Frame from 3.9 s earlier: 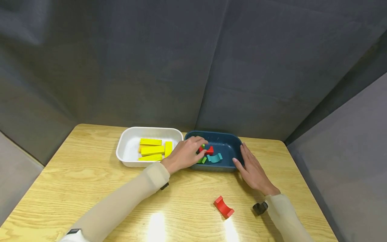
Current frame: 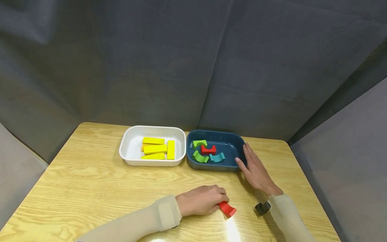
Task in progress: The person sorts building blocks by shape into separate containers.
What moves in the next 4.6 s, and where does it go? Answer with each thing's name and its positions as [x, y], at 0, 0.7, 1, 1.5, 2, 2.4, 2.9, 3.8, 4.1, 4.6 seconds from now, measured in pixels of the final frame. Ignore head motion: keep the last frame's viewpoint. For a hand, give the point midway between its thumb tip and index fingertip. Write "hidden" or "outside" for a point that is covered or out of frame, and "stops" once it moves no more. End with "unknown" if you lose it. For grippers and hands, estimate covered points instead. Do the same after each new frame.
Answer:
red arch block: [227, 208] [226, 205] [224, 202] [224, 190] [222, 174] [221, 159] [224, 149] [227, 143] stops
left hand: [229, 202] [227, 200] [224, 197] [225, 188] [223, 173] [223, 159] [226, 149] [229, 143] stops

